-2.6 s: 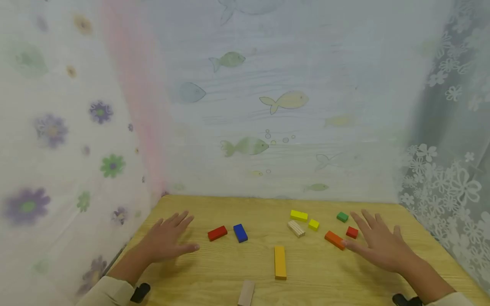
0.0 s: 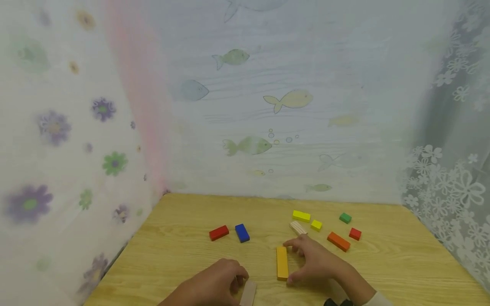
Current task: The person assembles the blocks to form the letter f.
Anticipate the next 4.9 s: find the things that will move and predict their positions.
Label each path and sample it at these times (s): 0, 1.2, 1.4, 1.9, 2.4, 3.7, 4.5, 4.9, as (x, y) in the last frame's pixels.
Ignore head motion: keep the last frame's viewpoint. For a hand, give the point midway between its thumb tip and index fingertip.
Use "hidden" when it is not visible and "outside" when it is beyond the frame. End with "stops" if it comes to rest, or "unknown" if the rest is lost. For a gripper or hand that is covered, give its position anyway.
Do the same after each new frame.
long amber-yellow block: (283, 263) (283, 263) (283, 262) (276, 254) (272, 255) (270, 257) stops
plain tan wooden block: (248, 295) (248, 293) (251, 292) (263, 287) (262, 288) (264, 289) stops
left hand: (242, 294) (245, 293) (248, 293) (259, 289) (258, 288) (257, 297) stops
right hand: (282, 261) (284, 262) (283, 261) (275, 252) (271, 254) (270, 255) stops

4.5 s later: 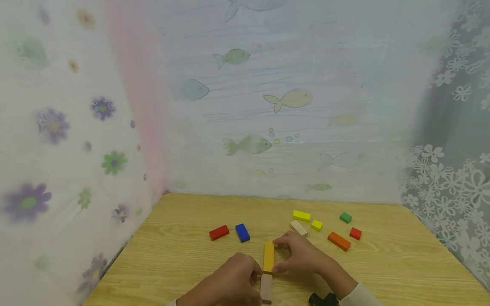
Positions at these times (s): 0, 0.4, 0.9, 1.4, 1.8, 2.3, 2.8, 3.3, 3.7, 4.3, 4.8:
left hand: (257, 296) (257, 295) (258, 295) (258, 296) (257, 295) (258, 295) (257, 295) (258, 294) (264, 287) stops

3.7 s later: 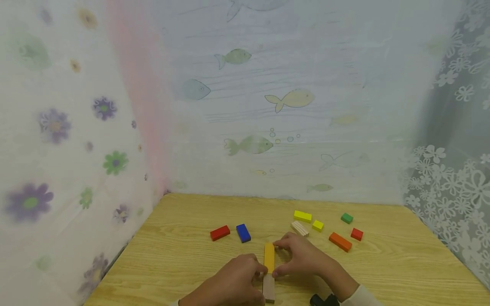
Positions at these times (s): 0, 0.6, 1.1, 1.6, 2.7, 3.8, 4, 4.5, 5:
left hand: (266, 288) (265, 287) (266, 287) (266, 281) (266, 280) (249, 248) (245, 243) (239, 237) (238, 238)

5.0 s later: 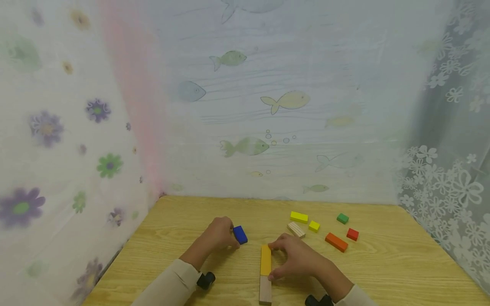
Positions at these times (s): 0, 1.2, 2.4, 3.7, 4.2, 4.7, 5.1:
blue block: (240, 235) (245, 231) (260, 235) (263, 235) stops
left hand: (234, 239) (241, 232) (256, 235) (259, 233) stops

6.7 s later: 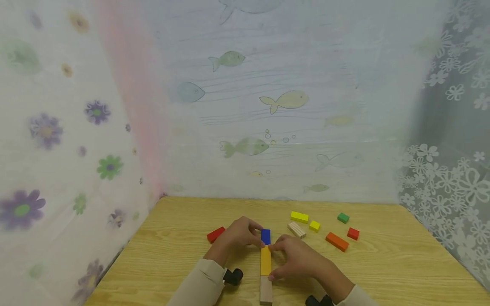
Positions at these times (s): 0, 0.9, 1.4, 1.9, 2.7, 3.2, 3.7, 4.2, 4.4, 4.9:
right hand: (266, 262) (266, 262) (265, 262) (264, 261) (274, 229) (290, 218) (293, 224) (295, 228) stops

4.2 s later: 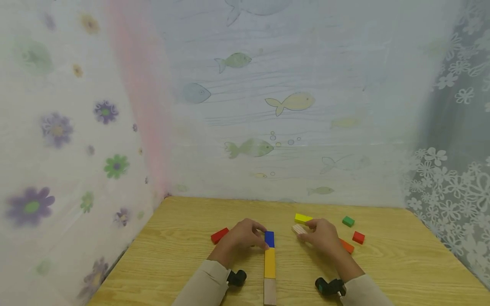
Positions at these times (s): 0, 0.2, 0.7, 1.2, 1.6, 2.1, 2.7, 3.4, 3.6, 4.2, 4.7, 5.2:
pale striped wooden block: (301, 231) (301, 232) (301, 232) (301, 230) (299, 228) (294, 229) (290, 230) (284, 234) stops
right hand: (299, 231) (299, 232) (299, 233) (300, 231) (298, 228) (294, 229) (291, 229) (285, 233) stops

